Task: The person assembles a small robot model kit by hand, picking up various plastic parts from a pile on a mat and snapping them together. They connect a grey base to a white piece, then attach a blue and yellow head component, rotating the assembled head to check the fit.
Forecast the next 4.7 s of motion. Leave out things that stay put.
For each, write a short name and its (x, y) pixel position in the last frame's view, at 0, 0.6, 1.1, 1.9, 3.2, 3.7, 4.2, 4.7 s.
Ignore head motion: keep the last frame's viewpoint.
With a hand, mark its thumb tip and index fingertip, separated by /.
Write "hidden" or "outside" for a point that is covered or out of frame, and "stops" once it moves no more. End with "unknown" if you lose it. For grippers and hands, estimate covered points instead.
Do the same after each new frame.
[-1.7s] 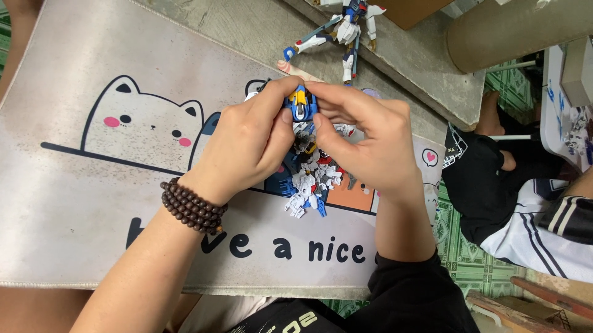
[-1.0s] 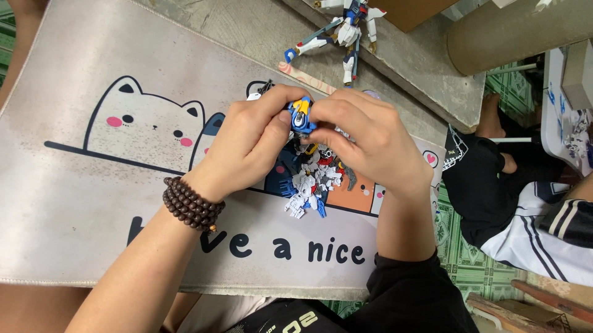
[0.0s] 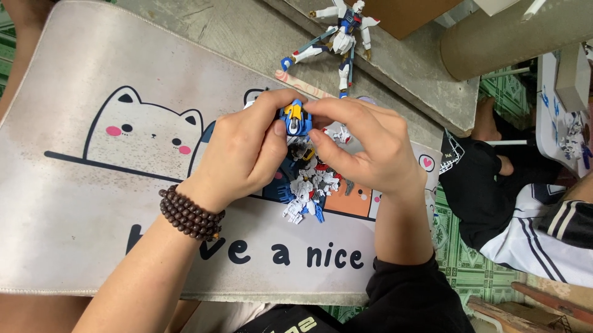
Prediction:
blue, yellow and grey robot model assembly: (296, 119) (298, 119) (303, 114) (311, 116) (317, 110) (316, 109) (317, 116) (318, 118)
left hand: (280, 125)/(296, 99) (285, 128)/(293, 93) (280, 131)/(301, 88) (305, 140)/(302, 96) (298, 126)/(303, 90) (296, 121)/(310, 94) (309, 142)/(315, 101) (301, 136)/(316, 98)
right hand: (314, 135)/(315, 108) (317, 125)/(310, 100) (321, 126)/(316, 89) (324, 123)/(307, 87) (339, 112)/(325, 89) (331, 117)/(318, 82) (337, 114)/(316, 90) (342, 106)/(318, 90)

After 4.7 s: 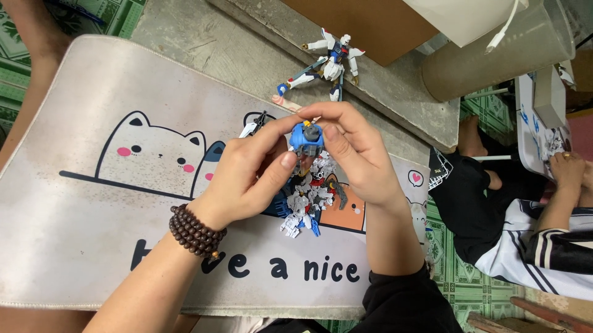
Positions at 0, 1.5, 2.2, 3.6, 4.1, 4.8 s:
left hand: (292, 156)/(304, 122) (305, 155)/(300, 119) (296, 156)/(297, 128) stops
right hand: (327, 128)/(306, 114) (320, 138)/(315, 106) (308, 167)/(315, 127) (328, 150)/(327, 124) (316, 150)/(318, 133) (315, 146)/(317, 133)

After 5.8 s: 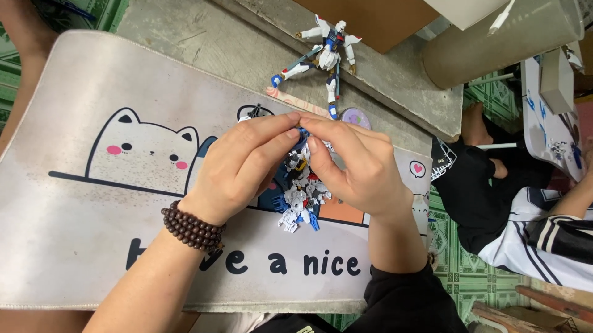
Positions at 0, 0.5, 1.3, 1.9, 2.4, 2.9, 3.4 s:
blue, yellow and grey robot model assembly: (301, 138) (306, 144) (295, 160) (289, 159) (296, 161) (285, 144) (281, 124)
left hand: (288, 151)/(296, 131) (292, 156)/(297, 140) (292, 159)/(299, 129) (290, 158)/(294, 129) (288, 162)/(295, 136) (280, 154)/(291, 113) (286, 143)/(285, 122)
right hand: (312, 140)/(306, 123) (323, 137)/(314, 127) (300, 171)/(301, 152) (294, 172)/(295, 154) (303, 174)/(301, 155) (305, 156)/(295, 132) (299, 140)/(290, 114)

